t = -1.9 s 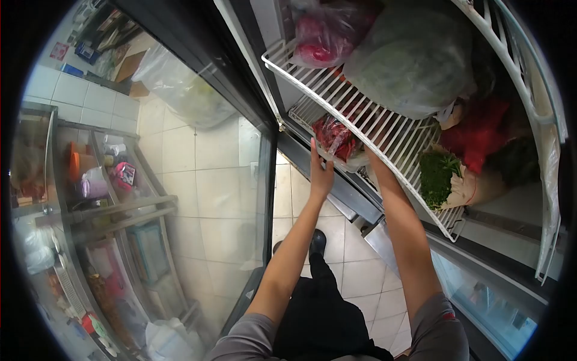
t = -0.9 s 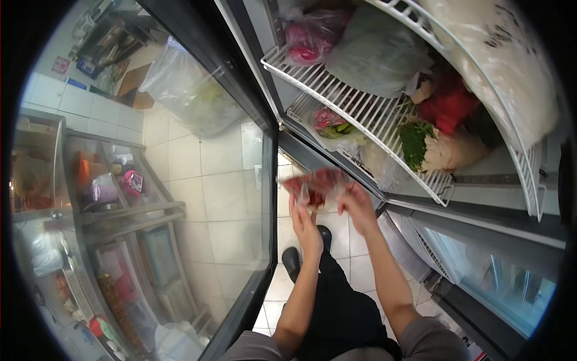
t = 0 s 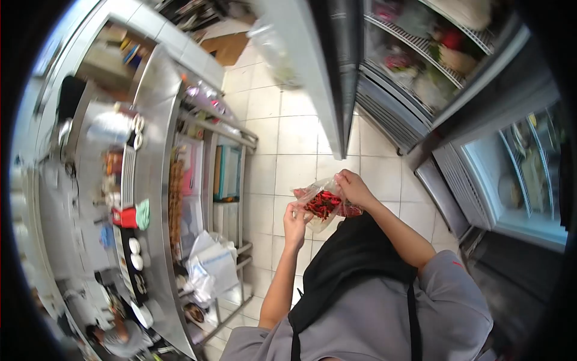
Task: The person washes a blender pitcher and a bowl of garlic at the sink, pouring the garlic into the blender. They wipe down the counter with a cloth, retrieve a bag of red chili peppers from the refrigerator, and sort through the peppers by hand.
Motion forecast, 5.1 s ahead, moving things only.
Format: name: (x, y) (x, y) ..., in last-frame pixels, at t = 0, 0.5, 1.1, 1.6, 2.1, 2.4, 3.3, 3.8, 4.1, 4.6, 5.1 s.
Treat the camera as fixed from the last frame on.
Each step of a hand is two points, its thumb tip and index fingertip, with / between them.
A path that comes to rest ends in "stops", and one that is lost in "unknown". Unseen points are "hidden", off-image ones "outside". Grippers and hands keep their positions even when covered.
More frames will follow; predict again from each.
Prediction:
clear plastic bag of red chili peppers: (325, 202) (246, 151) (210, 69) (207, 21) (197, 4) outside outside outside stops
left hand: (304, 206)/(304, 203) (225, 155)/(231, 153) (199, 67)/(204, 69) (206, 21)/(208, 23) (191, 4)/(194, 4) outside outside outside outside stops
right hand: (336, 175)/(337, 184) (251, 131)/(259, 133) (209, 55)/(213, 56) (201, 16)/(203, 15) (199, 2)/outside outside outside outside outside outside outside

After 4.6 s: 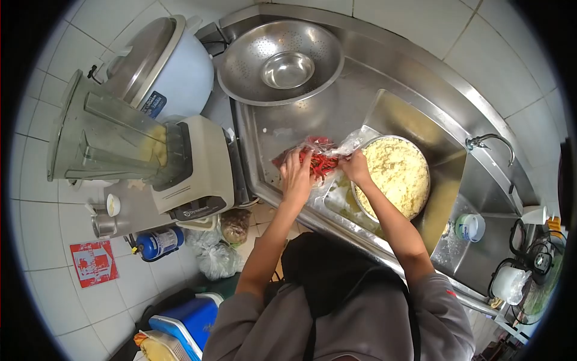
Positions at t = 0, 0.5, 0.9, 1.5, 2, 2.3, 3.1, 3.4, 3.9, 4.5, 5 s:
clear plastic bag of red chili peppers: (318, 160) (313, 159) (306, 164) (302, 159) (294, 159) (292, 158) (302, 161) (296, 161) (299, 157) (300, 157) (297, 151)
handful of red chili peppers: hidden hidden hidden hidden hidden hidden (288, 160) (276, 159) (275, 156) (272, 159) (265, 156)
left hand: (313, 175)/(311, 151) (302, 165)/(302, 148) (288, 185)/(284, 159) (282, 186)/(274, 163) (276, 173)/(274, 154) (268, 169)/(268, 156) (282, 149)/(282, 145) (275, 155)/(277, 151) (270, 153)/(275, 154) (267, 155)/(269, 151) (263, 153)/(258, 146)
right hand: (341, 160)/(346, 153) (340, 166)/(341, 162) (310, 175)/(306, 167) (290, 178)/(286, 175) (290, 155)/(285, 156) (295, 153)/(290, 150) (289, 153)/(286, 151) (292, 158)/(289, 155) (294, 150)/(292, 148) (282, 158)/(280, 155) (286, 151)/(285, 147)

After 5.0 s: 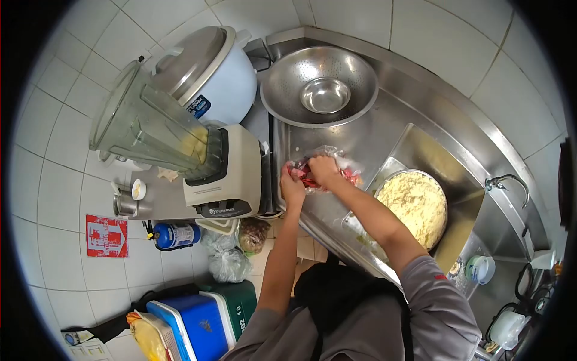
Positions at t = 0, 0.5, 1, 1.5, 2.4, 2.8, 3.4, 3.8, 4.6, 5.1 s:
handful of red chili peppers: (294, 172) (295, 174) (307, 175) (305, 174) (297, 183) (294, 187) hidden hidden (311, 182) (303, 181)
left hand: (292, 170)/(289, 163) (294, 172)/(292, 165) (300, 166)/(307, 163) (306, 168)/(308, 174) (306, 189)/(300, 188) (302, 185)/(297, 187) (308, 186)/(304, 185) (310, 190)/(305, 187) (308, 170)/(316, 176) (300, 167)/(304, 175)
right hand: (314, 171)/(314, 167) (310, 172)/(311, 167) (317, 173)/(314, 170) (328, 174)/(325, 173) (323, 187)/(326, 180) (319, 178)/(320, 173) (316, 173)/(318, 168) (311, 169)/(314, 163) (315, 179)/(316, 175) (324, 175)/(328, 170)

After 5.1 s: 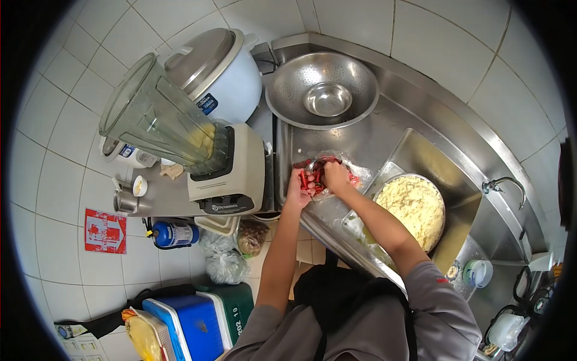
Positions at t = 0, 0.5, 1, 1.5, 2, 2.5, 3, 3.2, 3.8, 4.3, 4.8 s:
handful of red chili peppers: (305, 180) hidden hidden hidden (298, 178) (294, 174) (299, 176) (302, 167) (307, 179) (317, 172) (316, 172)
left hand: (303, 167)/(306, 174) (303, 169)/(305, 180) (315, 188)/(309, 184) (313, 188)/(307, 185) (302, 178)/(297, 176) (297, 178)/(292, 176) (302, 178)/(297, 176) (310, 166)/(305, 167) (299, 165)/(310, 164) (325, 171)/(322, 175) (323, 172)/(320, 168)
right hand: (325, 176)/(329, 171) (323, 183)/(323, 177) (326, 176)/(324, 169) (333, 175)/(331, 172) (318, 176)/(316, 175) (307, 179)/(307, 177) (312, 179)/(315, 174) (321, 171)/(321, 170) (313, 167)/(311, 168) (348, 178)/(346, 178) (338, 171)/(338, 170)

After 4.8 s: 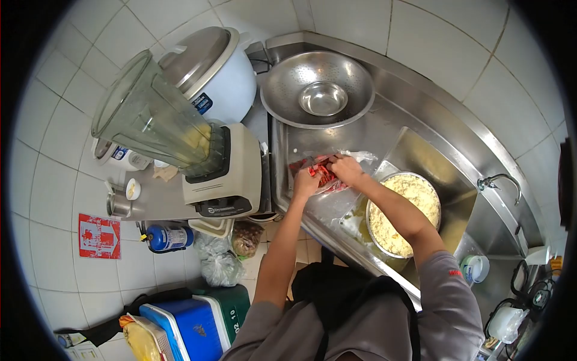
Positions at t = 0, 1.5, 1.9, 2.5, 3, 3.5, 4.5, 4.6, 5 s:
handful of red chili peppers: (313, 171) (317, 167) (309, 164) (311, 166) (315, 172) (320, 177) (313, 159) (311, 160) (324, 159)
left hand: (320, 171)/(317, 168) (318, 165)/(313, 167) (313, 162)/(309, 163) (317, 165)/(312, 166) (324, 174)/(317, 173) (324, 175)/(315, 173) (317, 161)/(308, 162) (315, 163)/(306, 163) (326, 161)/(322, 156)
right hand: (336, 170)/(335, 169) (332, 166)/(334, 163) (335, 165)/(332, 162) (338, 162)/(334, 160) (338, 176)/(342, 171) (335, 176)/(337, 171) (333, 158)/(333, 158) (335, 160)/(336, 158) (342, 151)/(343, 150)

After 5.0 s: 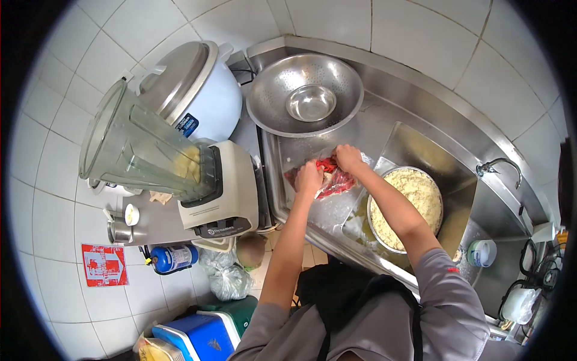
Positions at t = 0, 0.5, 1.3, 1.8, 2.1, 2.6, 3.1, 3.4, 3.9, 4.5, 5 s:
handful of red chili peppers: (318, 166) (309, 161) (306, 158) (308, 159) (309, 162) (309, 167) (308, 170) (310, 171) (315, 166) (331, 189) (313, 173)
left hand: (321, 168)/(316, 163) (313, 160)/(309, 152) (315, 153)/(314, 158) (317, 155)/(316, 162) (309, 152)/(313, 159) (310, 155)/(312, 158) (303, 157)/(311, 157) (304, 159)/(311, 157) (325, 165)/(324, 168) (334, 194)/(331, 192) (321, 174)/(321, 173)
right hand: (337, 155)/(337, 155) (323, 158)/(326, 155) (321, 155)/(320, 156) (322, 158)/(319, 158) (326, 157)/(322, 149) (325, 157)/(325, 156) (339, 169)/(335, 167) (343, 173)/(339, 168) (341, 172)/(340, 169) (337, 174)/(333, 171) (337, 175)/(333, 169)

